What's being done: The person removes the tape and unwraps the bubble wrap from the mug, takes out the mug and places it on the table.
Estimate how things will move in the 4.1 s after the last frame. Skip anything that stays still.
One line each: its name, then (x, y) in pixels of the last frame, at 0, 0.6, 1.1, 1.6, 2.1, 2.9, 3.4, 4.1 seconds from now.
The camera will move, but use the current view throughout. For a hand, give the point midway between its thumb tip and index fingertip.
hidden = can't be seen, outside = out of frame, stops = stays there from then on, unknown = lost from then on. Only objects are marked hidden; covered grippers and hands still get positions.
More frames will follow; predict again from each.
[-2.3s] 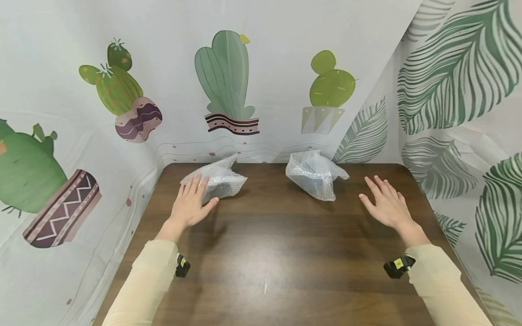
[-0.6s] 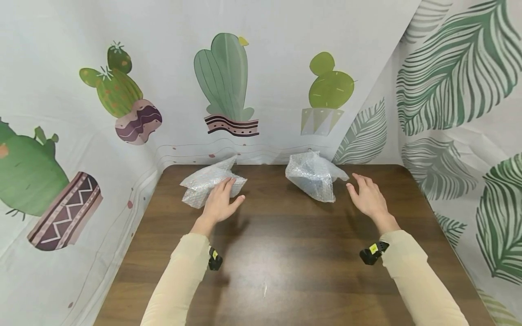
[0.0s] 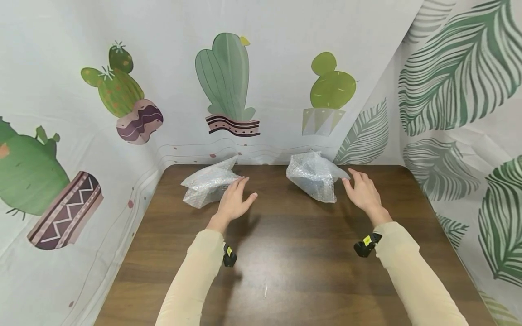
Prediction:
left hand: (254, 186) (266, 182) (270, 176) (280, 176) (288, 173) (293, 177) (293, 180) (296, 184)
right hand: (351, 174) (345, 168) (345, 167) (344, 167) (341, 169) (337, 172) (335, 174) (331, 177)

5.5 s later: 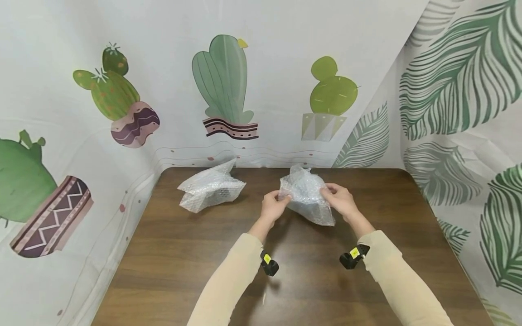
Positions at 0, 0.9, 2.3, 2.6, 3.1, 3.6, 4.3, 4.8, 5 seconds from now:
bubble wrap sheet: (307, 195) (292, 207) (282, 221) stops
left hand: (291, 195) (277, 207) (265, 222) (265, 220) (265, 214) (261, 214) (260, 219) (269, 221) (270, 218)
right hand: (326, 187) (312, 201) (302, 218) (303, 219) (304, 220) (310, 217) (304, 202) stops

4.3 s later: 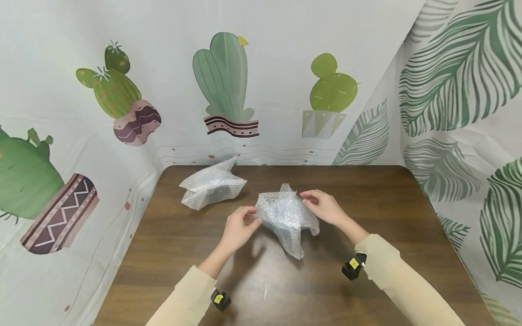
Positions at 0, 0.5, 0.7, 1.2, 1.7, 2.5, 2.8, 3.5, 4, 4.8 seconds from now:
left hand: (261, 216) (269, 217) (270, 215) (274, 209) (276, 207) stops
right hand: (304, 199) (301, 198) (302, 200) (306, 204) (308, 208) stops

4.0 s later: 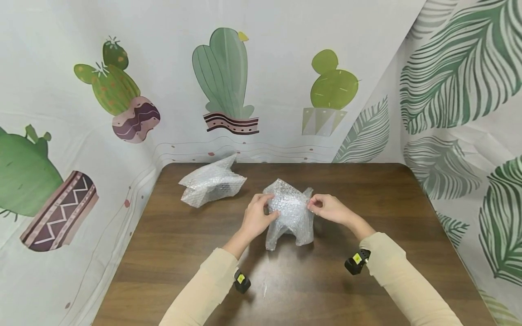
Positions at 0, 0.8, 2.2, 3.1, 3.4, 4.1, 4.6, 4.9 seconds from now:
bubble wrap sheet: (290, 214) (289, 213) (289, 213) (287, 214) (285, 215) (278, 216) (270, 214) (268, 214)
left hand: (278, 204) (280, 206) (284, 210) (273, 210) (265, 210) (249, 213) (238, 213) (232, 214)

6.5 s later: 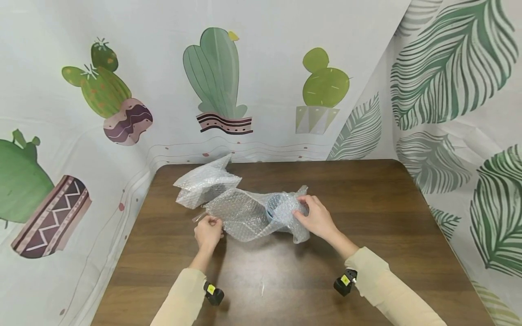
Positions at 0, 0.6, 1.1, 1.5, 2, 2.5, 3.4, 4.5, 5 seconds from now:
left hand: (219, 221) (219, 223) (219, 219) (220, 220) (236, 214) (257, 210) (280, 211) stops

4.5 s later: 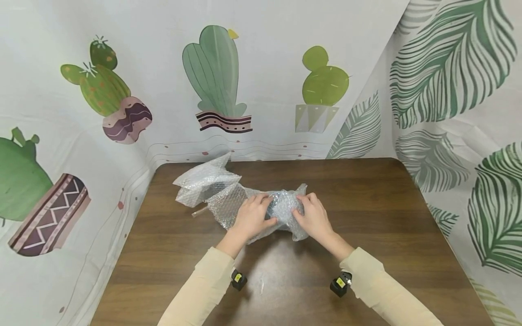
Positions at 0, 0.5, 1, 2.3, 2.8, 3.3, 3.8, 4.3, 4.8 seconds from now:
bubble wrap sheet: (261, 211) (260, 211) (261, 212) (261, 211) (261, 211) (262, 212) (266, 212) (271, 211) (276, 209)
right hand: (298, 204) (293, 208) (288, 215) (291, 215) (296, 215) (304, 214) (316, 213) (328, 209) (340, 203)

